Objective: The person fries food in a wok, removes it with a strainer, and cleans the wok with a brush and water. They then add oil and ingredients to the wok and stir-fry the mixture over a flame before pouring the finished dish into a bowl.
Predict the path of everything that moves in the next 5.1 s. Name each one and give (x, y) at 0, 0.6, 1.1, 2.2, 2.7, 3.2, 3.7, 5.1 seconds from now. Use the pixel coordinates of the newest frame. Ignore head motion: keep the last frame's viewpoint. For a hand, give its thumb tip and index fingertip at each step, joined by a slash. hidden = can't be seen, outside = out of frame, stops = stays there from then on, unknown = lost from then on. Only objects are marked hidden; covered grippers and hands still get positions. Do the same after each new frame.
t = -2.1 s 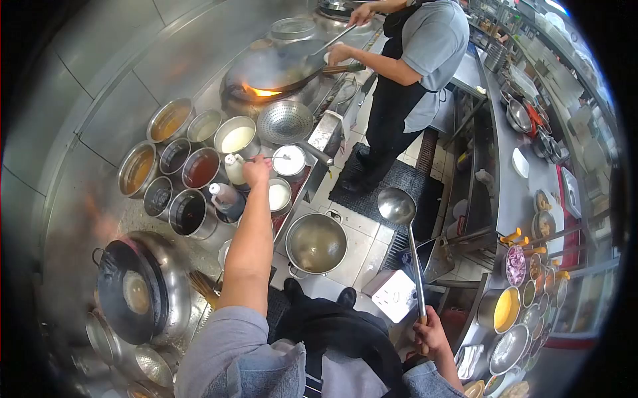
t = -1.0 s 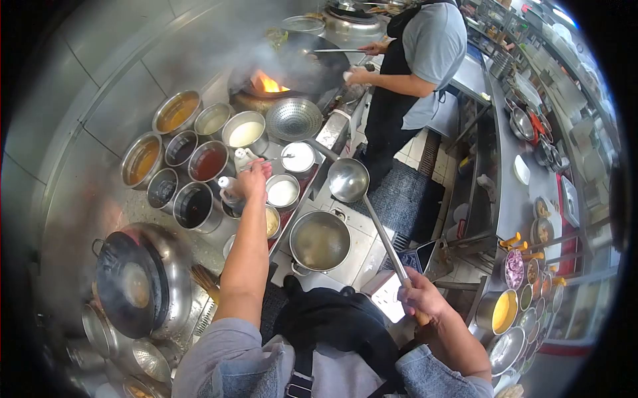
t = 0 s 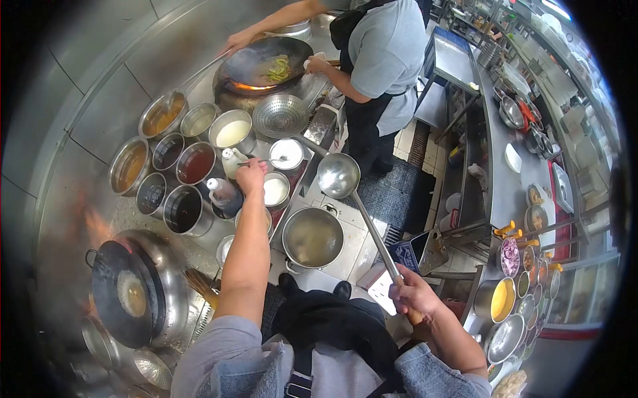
long steel ladle with wooden grip: (370, 225) (357, 220) (358, 223) (356, 242) (366, 237) (371, 240) (368, 244) (136, 257)
small metal seasoning spoon: (268, 160) (266, 161) (261, 193) (237, 216) (240, 230) (230, 239) (232, 239) hidden
left hand: (255, 155)/(260, 157) (243, 161)/(250, 159) (246, 187)/(249, 189) (224, 210)/(227, 211) (223, 229)/(229, 228) (217, 235)/(224, 233) (223, 236)/(228, 233) (163, 337)/(150, 326)
right hand: (394, 291)/(387, 267) (386, 285)/(379, 260) (386, 290)/(381, 264) (398, 302)/(384, 280) (404, 297)/(393, 274) (411, 303)/(397, 277) (410, 307)/(396, 281) (166, 276)/(165, 266)

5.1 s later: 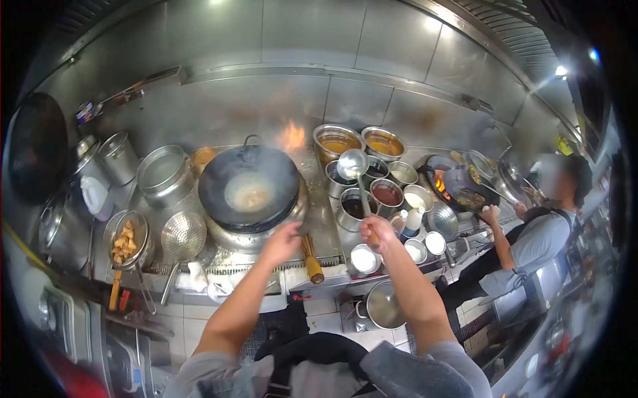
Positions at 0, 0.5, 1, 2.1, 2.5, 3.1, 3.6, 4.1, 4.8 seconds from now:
long steel ladle with wooden grip: (362, 191) (341, 184) (345, 175) (266, 209) (261, 210) (256, 204) (341, 191) (370, 223) (371, 222)
left hand: (298, 238)/(300, 223) (245, 217)/(247, 208) (176, 280)/(178, 274) (212, 246)/(209, 230) (183, 332)/(183, 324) (180, 323)/(183, 317) (209, 344)/(211, 340) (208, 322)/(210, 313) (201, 333)/(206, 324)
right hand: (365, 220)/(368, 215) (338, 199)/(344, 193) (342, 199)/(350, 189) (273, 234)/(273, 213) (270, 231)/(270, 211) (284, 247)/(280, 221) (354, 258)/(359, 230) (375, 271)/(383, 248) (374, 267)/(382, 245)

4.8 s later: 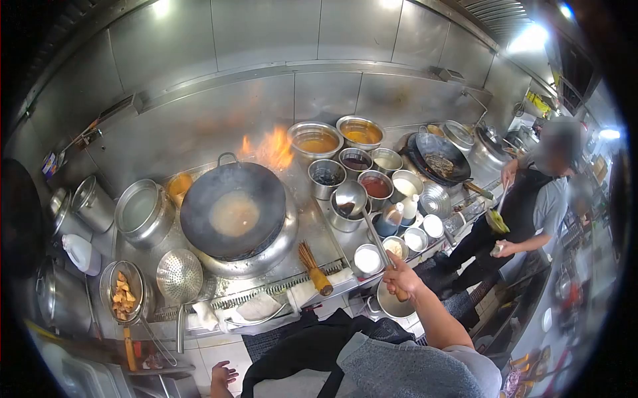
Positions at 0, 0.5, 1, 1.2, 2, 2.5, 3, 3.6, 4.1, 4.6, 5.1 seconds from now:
long steel ladle with wooden grip: (373, 229) (383, 214) (320, 214) (276, 215) (249, 230) (284, 247) (299, 234) (310, 224) (272, 228) (264, 226) (286, 229)
dark sauce bottle with white cap: (390, 220) (390, 220) (390, 220) (390, 220) (390, 220) (390, 220) (393, 219) (279, 176) (190, 224) (185, 227) (321, 184)
left hand: (226, 369)/(228, 359) (222, 373)/(224, 362) (220, 381)/(220, 369) (219, 377)/(218, 366) (224, 374)/(230, 369) (304, 309)/(314, 296) (396, 212)/(392, 207) (280, 145)/(276, 142) (222, 204)/(220, 201) (183, 195)/(180, 193) (331, 152)/(329, 149)
right hand: (386, 274)/(388, 249) (394, 266)/(398, 240) (349, 278)/(349, 245) (304, 266)/(300, 235) (278, 271)/(270, 246) (339, 296)/(330, 272) (351, 287)/(345, 281) (352, 266)/(341, 243) (320, 269)/(307, 247) (292, 258)/(287, 236) (321, 259)/(305, 235)

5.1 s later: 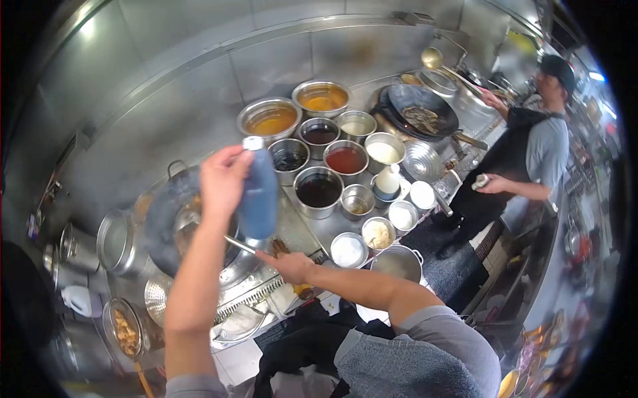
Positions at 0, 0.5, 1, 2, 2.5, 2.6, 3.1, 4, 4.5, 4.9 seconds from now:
long steel ladle with wooden grip: (237, 244) (232, 258) (224, 254) (244, 217) (245, 241) (244, 241) (233, 239) (233, 232) (249, 265) (230, 258)
dark sauce bottle with white cap: (257, 189) (365, 189) (360, 194) stops
pale-topped sauce bottle with white cap: (388, 183) (388, 183) (389, 183) (238, 133) (157, 246) (155, 248) (149, 249) (127, 230) (321, 129) (396, 174)
left hand: (249, 153)/(248, 147) (370, 174)/(366, 170) (415, 174)/(402, 169) (217, 121)/(214, 117) (182, 225)/(178, 218) (182, 225)/(178, 218) (169, 224)/(169, 221) (104, 201)/(104, 200) (306, 87)/(303, 84) (399, 149)/(392, 143)
right hand: (285, 270)/(261, 246) (315, 281)/(310, 277) (325, 270)/(306, 261) (292, 256)/(277, 231) (277, 283)/(263, 256) (275, 284)/(262, 257) (256, 282)/(245, 254) (249, 269)/(240, 248) (324, 286)/(310, 257) (425, 316)/(427, 300)

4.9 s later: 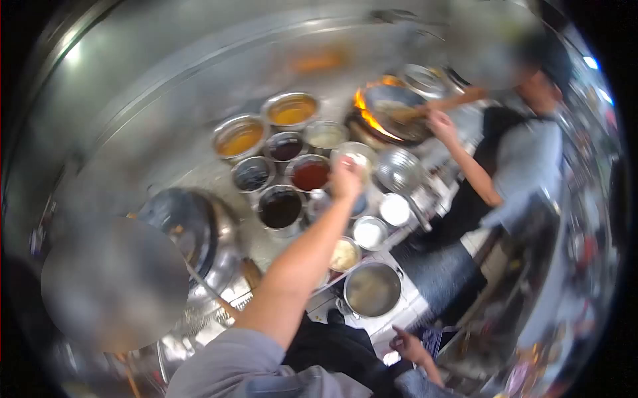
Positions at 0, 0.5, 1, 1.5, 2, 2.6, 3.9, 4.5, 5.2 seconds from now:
long steel ladle with wooden grip: (202, 283) (202, 283) (182, 254) (176, 246) (184, 251) (105, 260) (111, 245) (332, 164) (366, 190)
small folded white cloth: (150, 343) (150, 343) (164, 348) (165, 344) (165, 343) (143, 364) (179, 346) (160, 340) (154, 275)
left hand: (355, 163)/(348, 157) (264, 234)/(257, 209) (161, 350)/(152, 348) (172, 347)/(161, 341) (171, 347)/(161, 341) (144, 372)/(132, 365) (179, 352)/(166, 343) (163, 344)/(153, 333) (154, 287)/(142, 267)
right hand: (391, 342)/(395, 325) (348, 330)/(336, 316) (211, 294)/(195, 269) (190, 291)/(176, 269) (218, 312)/(199, 287) (118, 298)/(112, 276) (124, 297)/(117, 267) (340, 228)/(349, 202) (381, 248)/(386, 216)

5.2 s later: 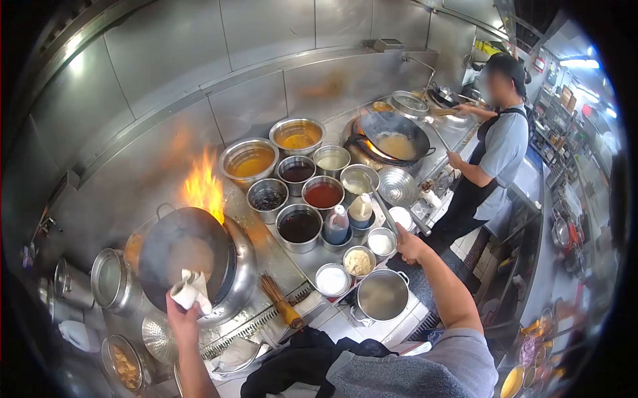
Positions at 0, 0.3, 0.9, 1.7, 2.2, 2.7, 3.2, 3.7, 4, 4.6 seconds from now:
long steel ladle with wooden grip: (380, 203) (380, 203) (380, 197) (229, 251) (195, 283) (181, 288) (182, 296) (178, 304) (196, 262) (100, 286)
small folded white cloth: (191, 291) (185, 272) (176, 273) (131, 338) (193, 366) (203, 373) stops
left hand: (197, 302)/(181, 283) (190, 284)/(172, 263) (183, 283)/(163, 263) (134, 344)/(116, 334) (189, 373)/(178, 367) (173, 380)/(160, 373) (146, 397)/(139, 393) outside/(128, 393) (141, 391)/(131, 383) outside
right hand: (401, 247)/(400, 222) (400, 246)/(400, 221) (383, 253)/(391, 229) (287, 294)/(274, 264) (233, 303)/(224, 282) (218, 315)/(202, 298) (222, 332)/(205, 310) (213, 336)/(206, 314) (253, 305)/(234, 282) (124, 302)/(110, 290)

